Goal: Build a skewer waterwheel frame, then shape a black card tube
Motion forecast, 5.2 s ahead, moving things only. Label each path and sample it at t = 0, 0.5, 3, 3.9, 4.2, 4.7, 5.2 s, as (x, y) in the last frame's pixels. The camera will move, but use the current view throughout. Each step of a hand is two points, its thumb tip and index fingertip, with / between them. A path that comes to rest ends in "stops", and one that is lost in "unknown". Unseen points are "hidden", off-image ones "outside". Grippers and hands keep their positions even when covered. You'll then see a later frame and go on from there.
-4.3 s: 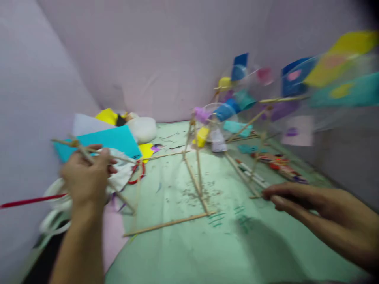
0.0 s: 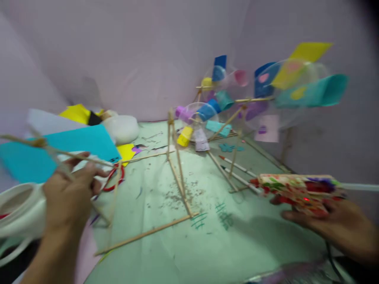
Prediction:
bamboo skewer frame: (145, 189) (141, 195) (141, 198) (141, 191) stops
floral patterned glue gun: (302, 192) (136, 165) (136, 168) (131, 216) (130, 216) (131, 218) (130, 223)
left hand: (100, 164)/(93, 155) (93, 157)/(95, 153) (82, 158)/(93, 160) stops
right hand: (282, 211)/(278, 202) (132, 177)/(133, 165) (131, 178)/(134, 176) (137, 232)/(134, 221) (136, 234)/(133, 221) (139, 236)/(134, 224) (138, 238)/(133, 223)

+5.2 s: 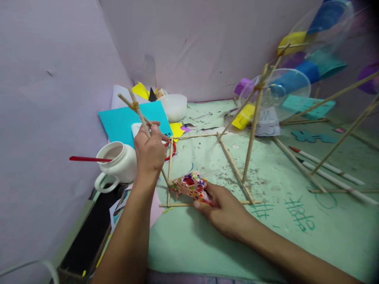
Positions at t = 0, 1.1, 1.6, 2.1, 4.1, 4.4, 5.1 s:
floral patterned glue gun: (192, 188) (199, 175) (195, 183) (194, 182) hidden outside outside
clear waterwheel with purple, blue and teal paper scoops: (274, 97) (274, 97) (274, 97) (274, 97) (274, 97) (274, 97) (264, 84)
left hand: (157, 121)/(160, 125) (159, 124)/(162, 125) (159, 123)/(163, 125) (154, 125)/(159, 126) (166, 131)/(161, 133) (166, 129)/(159, 129) (162, 132)/(159, 131)
right hand: (195, 204)/(188, 191) (199, 190)/(192, 179) (197, 200)/(189, 188) (197, 199)/(190, 189) unknown

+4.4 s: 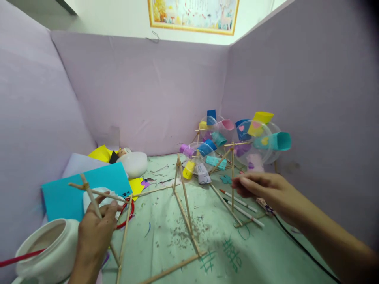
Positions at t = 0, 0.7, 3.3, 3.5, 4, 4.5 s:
bamboo skewer frame: (157, 227) (155, 224) (149, 233) (150, 233) (146, 235) (148, 235)
clear waterwheel with purple, blue and teal paper scoops: (200, 159) (194, 152) (138, 155) (137, 161) (150, 164) (155, 170)
left hand: (121, 198)/(115, 197) (117, 200)/(116, 197) (115, 204)/(116, 195) (115, 204)/(114, 193) (100, 187)/(91, 170) (95, 183)/(93, 176)
right hand: (236, 181)/(232, 181) (190, 149)/(186, 151) (94, 167)/(91, 176) (93, 172)/(92, 181) (100, 172)/(100, 178) (105, 174)/(104, 176)

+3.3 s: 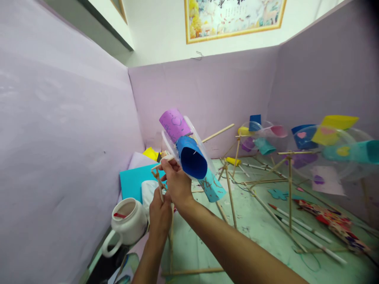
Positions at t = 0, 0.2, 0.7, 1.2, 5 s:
clear waterwheel with purple, blue and teal paper scoops: (191, 155) (190, 160) (200, 164) (203, 170) (212, 160)
left hand: (171, 194)/(169, 187) (170, 194)/(167, 185) (164, 177)/(157, 163) (161, 173)/(157, 168) (180, 192)/(177, 194)
right hand: (161, 161)/(158, 167) (161, 165)/(159, 172) (165, 166)/(164, 170) (166, 168)/(164, 170) unknown

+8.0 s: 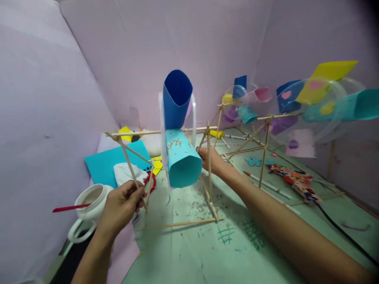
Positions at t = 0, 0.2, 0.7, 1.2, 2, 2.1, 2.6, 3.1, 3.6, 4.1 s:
bamboo skewer frame: (176, 189) (173, 178) (159, 167) (139, 162) (182, 140) stops
clear waterwheel with purple, blue and teal paper scoops: (179, 130) (174, 118) (147, 96) (96, 73) (182, 104) (182, 106) (185, 110) (182, 112) (188, 110) (186, 108)
left hand: (147, 187)/(144, 194) (146, 174)/(143, 180) (126, 164)/(121, 171) (86, 161)/(86, 163) (162, 139)/(163, 142) (164, 139)/(165, 142) (167, 142)/(169, 144) stops
right hand: (197, 157)/(194, 160) (195, 152)/(193, 154) (186, 144)/(185, 148) (172, 140)/(171, 145) (190, 127)/(191, 125) (190, 128)/(191, 125) (192, 130)/(194, 128) (193, 132)/(194, 130) (202, 119)/(198, 122) (195, 113)/(197, 112)

